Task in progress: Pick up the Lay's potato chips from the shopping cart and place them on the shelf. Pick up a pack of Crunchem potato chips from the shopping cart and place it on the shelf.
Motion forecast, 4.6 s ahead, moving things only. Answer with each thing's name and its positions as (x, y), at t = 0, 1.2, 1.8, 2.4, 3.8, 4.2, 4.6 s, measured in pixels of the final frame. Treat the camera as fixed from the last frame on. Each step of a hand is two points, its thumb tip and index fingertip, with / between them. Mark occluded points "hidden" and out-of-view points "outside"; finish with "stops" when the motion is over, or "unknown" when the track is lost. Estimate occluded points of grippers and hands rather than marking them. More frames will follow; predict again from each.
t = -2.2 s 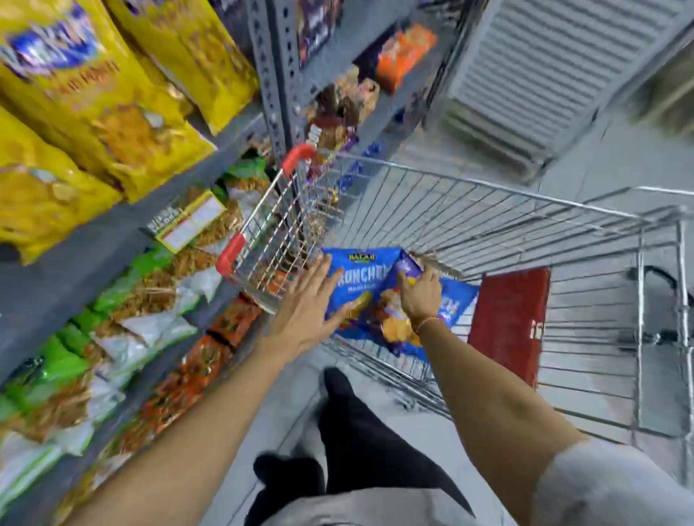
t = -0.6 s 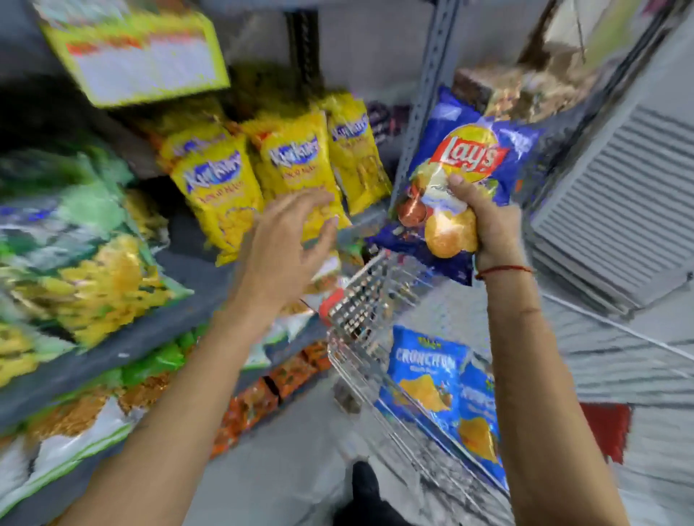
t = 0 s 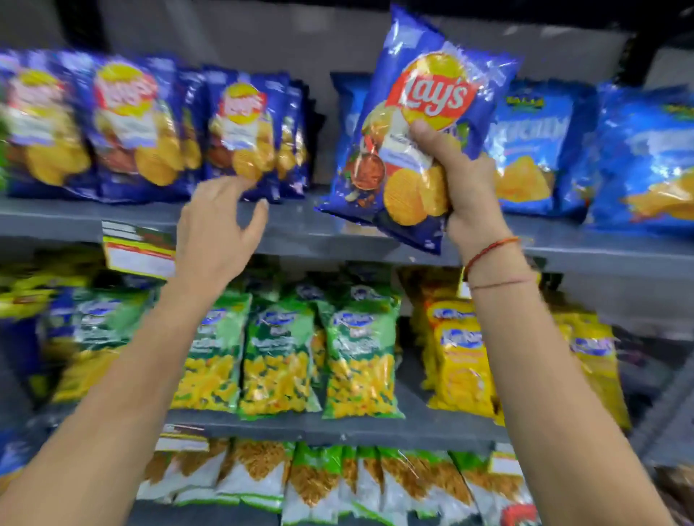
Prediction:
dark blue Lay's chips bag: (414, 136) (236, 136) (270, 197) hidden hidden hidden hidden
left hand: (261, 203)/(249, 185) (215, 221)/(207, 212) (442, 364)/(442, 356) outside outside outside outside
right hand: (407, 138)/(416, 128) (259, 136)/(288, 141) (521, 346)/(524, 351) outside outside outside outside

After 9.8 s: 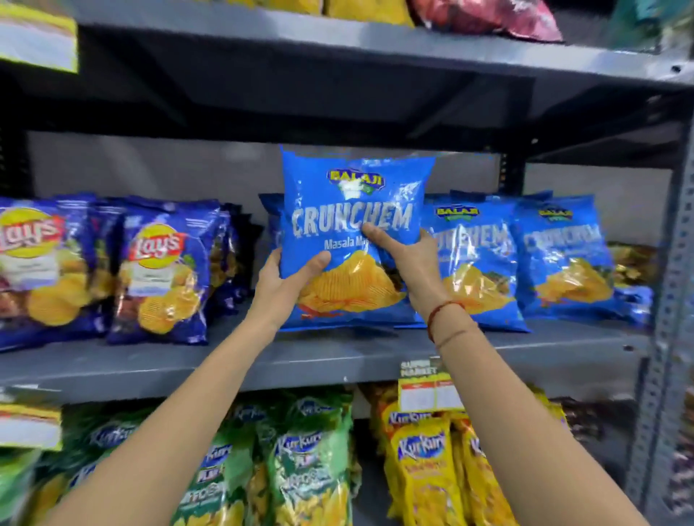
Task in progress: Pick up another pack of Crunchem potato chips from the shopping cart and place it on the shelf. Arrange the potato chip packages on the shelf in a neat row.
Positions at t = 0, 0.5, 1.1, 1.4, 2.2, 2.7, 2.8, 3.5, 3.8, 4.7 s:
dark blue Lay's chips bag: (164, 272) (164, 272) (164, 272) (164, 272) (164, 265) (149, 269) stops
blue Balaji Crunchem chips bag: (352, 239) (328, 265) (327, 265) (331, 266) (331, 266) (331, 266) (331, 266) (326, 267) (322, 259) (325, 253)
left hand: (325, 256)/(309, 245) (308, 267)/(299, 270) (285, 298)/(257, 270) (206, 329)/(172, 300) (163, 360)/(131, 357) (161, 362)/(127, 354) (163, 361)/(126, 353) (304, 263)/(269, 256) (314, 278)/(283, 253) (326, 240)/(295, 210)
right hand: (361, 230)/(380, 226) (333, 245)/(352, 250) (346, 254)/(392, 233) (239, 266)/(271, 249) (155, 317)/(187, 286) (178, 291)/(214, 279) (205, 276)/(234, 269) (343, 264)/(363, 265) (332, 260)/(345, 247) (365, 234)/(403, 212)

